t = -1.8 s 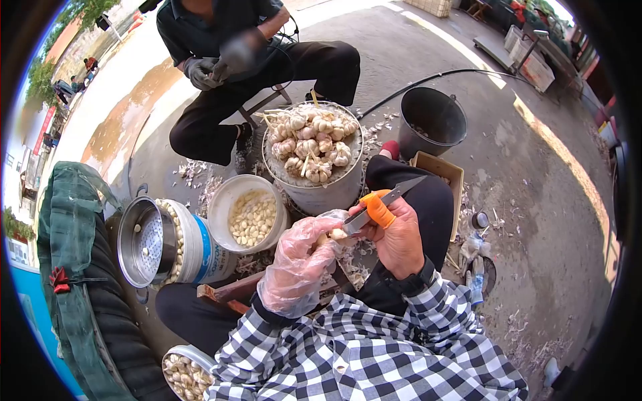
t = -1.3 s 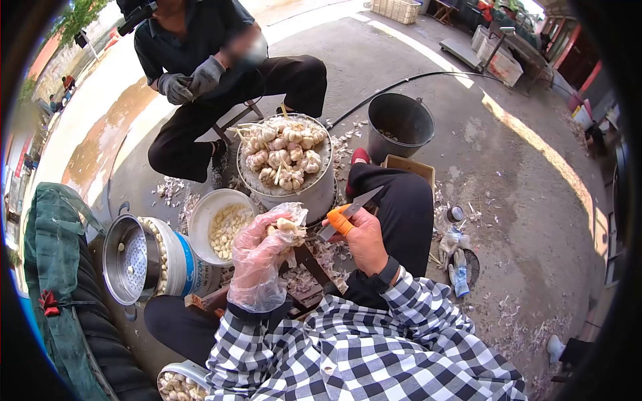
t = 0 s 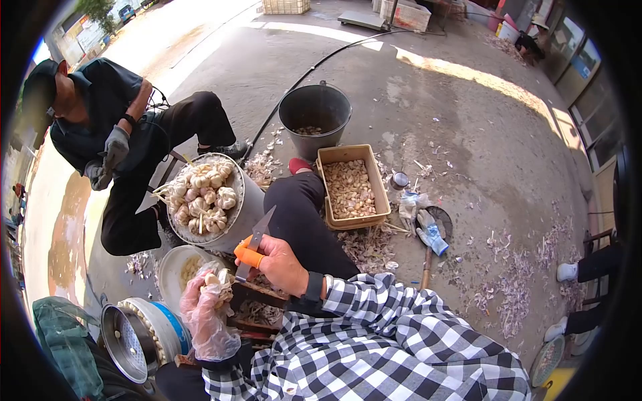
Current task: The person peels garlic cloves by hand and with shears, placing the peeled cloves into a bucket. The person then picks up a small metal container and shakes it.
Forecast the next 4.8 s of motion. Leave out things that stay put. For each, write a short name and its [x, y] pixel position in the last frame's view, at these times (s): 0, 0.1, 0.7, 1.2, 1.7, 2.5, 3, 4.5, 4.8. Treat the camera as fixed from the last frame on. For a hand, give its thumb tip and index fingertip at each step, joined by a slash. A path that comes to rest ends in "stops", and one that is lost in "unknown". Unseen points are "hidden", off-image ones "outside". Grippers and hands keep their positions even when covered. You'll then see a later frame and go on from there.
small steel knife: [255, 242] [256, 242] [238, 262] [231, 261] [241, 243] [238, 262] [219, 260] [225, 280] [239, 258]
garlic bulb with loose cloves: [218, 284] [220, 283] [226, 293] [219, 295] [218, 292] [221, 296] [218, 292] [218, 321] [136, 330]
left hand: [212, 287]/[210, 273] [215, 289]/[211, 273] [230, 298]/[226, 279] [236, 295]/[218, 278] [224, 296]/[213, 279] [217, 293]/[216, 282] [220, 289]/[218, 280] [200, 299]/[216, 289] [115, 327]/[126, 320]
right hand: [240, 254]/[236, 251] [242, 252]/[238, 249] [231, 259]/[226, 254] [225, 251]/[222, 250] [226, 257]/[224, 251] [228, 266]/[227, 263] [214, 274]/[215, 273] [228, 296]/[230, 295] [239, 273]/[241, 271]

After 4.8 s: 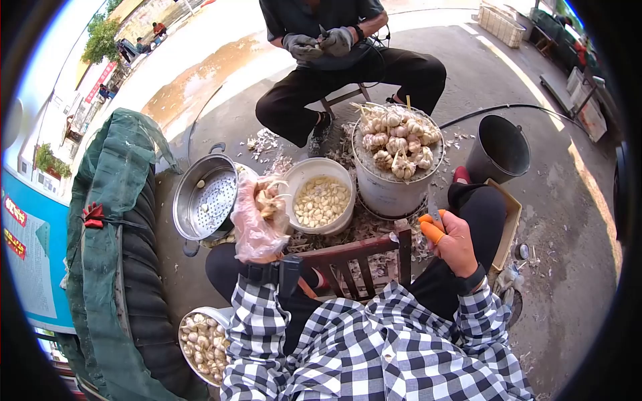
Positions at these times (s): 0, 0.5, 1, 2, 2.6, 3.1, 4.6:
small steel knife: [434, 214] [435, 217] [452, 215] [440, 219] [442, 218] [443, 221] [464, 221]
garlic bulb with loose cloves: [269, 198] [210, 190] [396, 221] [417, 224] [415, 229] [406, 230] [413, 242]
left hand: [247, 179]/[265, 182] [197, 182]/[205, 180] [393, 187]/[405, 193] [416, 234]/[425, 220] [424, 240]/[421, 233] [416, 237]/[416, 225] [418, 249]/[425, 233]
right hand: [425, 225]/[424, 224] [426, 224]/[423, 224] [438, 218]/[435, 210] [424, 231]/[428, 222] [432, 220]/[426, 219] [431, 226]/[425, 221] [452, 222]/[441, 220]

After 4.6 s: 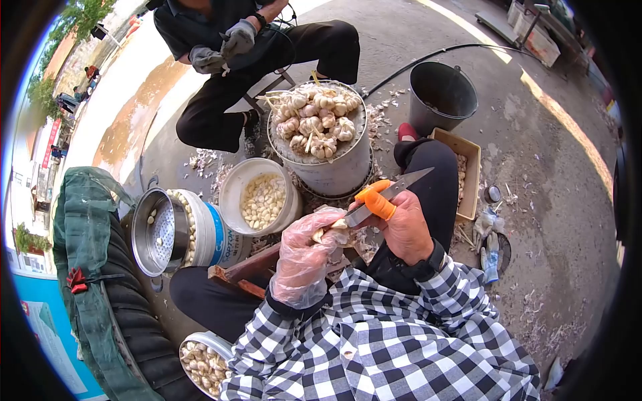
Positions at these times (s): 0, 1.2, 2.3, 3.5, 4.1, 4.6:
small steel knife: [386, 193] [383, 193] [326, 228] [364, 203] [348, 186] [338, 182]
garlic bulb with loose cloves: [332, 232] [332, 241] [316, 257] [168, 225] [330, 211] [359, 205]
left hand: [340, 237]/[343, 218] [345, 243]/[350, 237] [328, 250]/[335, 240] [158, 216]/[161, 208] [340, 222]/[334, 191] [360, 218]/[365, 216]
right hand: [369, 199]/[358, 199] [366, 197]/[357, 204] [319, 242]/[322, 233] [351, 201]/[348, 205] [338, 209]/[341, 200] [342, 214]/[336, 201]

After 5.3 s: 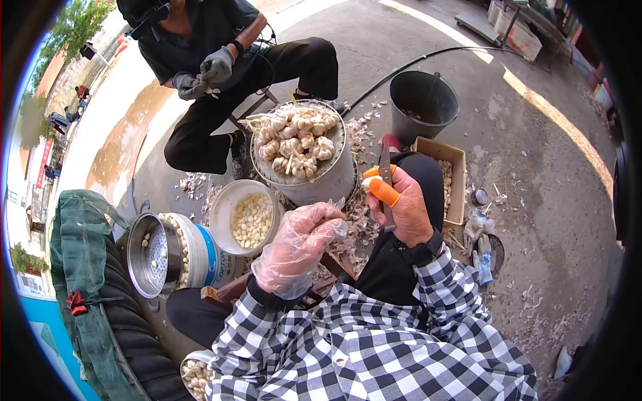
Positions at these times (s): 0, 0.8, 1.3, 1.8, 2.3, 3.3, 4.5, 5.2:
small steel knife: [386, 182] [347, 214] [380, 187] [366, 215] [366, 218] [369, 221] [376, 220] [354, 227]
garlic bulb with loose cloves: [336, 223] [336, 225] [328, 241] [322, 248] [325, 253] [328, 256] [324, 248] [326, 246]
left hand: [342, 232]/[347, 225] [336, 242]/[338, 216] [338, 247]/[335, 235] [335, 251]/[324, 248] [338, 260]/[327, 256] [337, 261]/[326, 259] [329, 255]/[328, 232] [324, 249]/[331, 230]
right hand: [371, 187]/[366, 181] [341, 232]/[344, 216] [355, 193]/[342, 187] [348, 220]/[333, 222] [348, 226]/[335, 231] [346, 230]/[338, 234] [353, 227]/[347, 230] [342, 239]/[339, 239]

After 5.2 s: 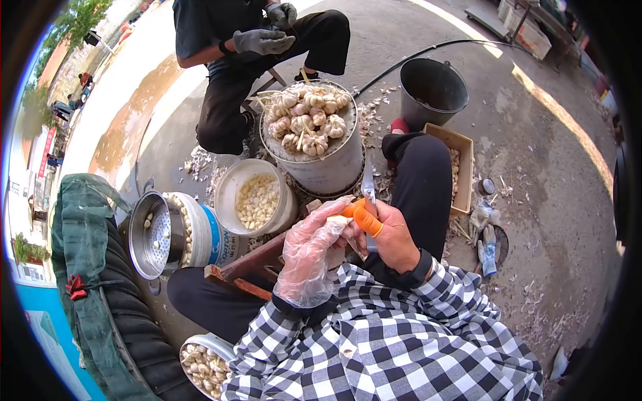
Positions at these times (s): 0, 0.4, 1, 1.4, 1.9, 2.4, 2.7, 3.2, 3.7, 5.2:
small steel knife: [369, 203] [374, 203] [386, 183] [345, 203] [346, 227] [475, 192] [469, 193] [503, 188] [485, 182] [319, 273]
small bottle with round metal lid: [485, 187] [485, 187] [485, 187] [485, 187] [485, 187] [485, 187] [485, 187] [485, 187] [483, 186] [346, 276]
left hand: [338, 224]/[344, 204] [336, 227]/[348, 207] [290, 213]/[306, 206] [146, 221]/[142, 211] [229, 205]/[230, 186] [298, 213]/[300, 202] [298, 213]/[300, 203] [300, 214]/[301, 203] [301, 214]/[300, 204] [367, 301]/[343, 250]
right hand: [356, 214]/[353, 215] [352, 225]/[352, 222] [368, 199]/[365, 198] [344, 218]/[345, 219] [343, 237]/[347, 226] [462, 198]/[449, 200] [457, 195]/[451, 200] [487, 193]/[503, 188] [475, 190]/[490, 180] [330, 320]/[357, 235]

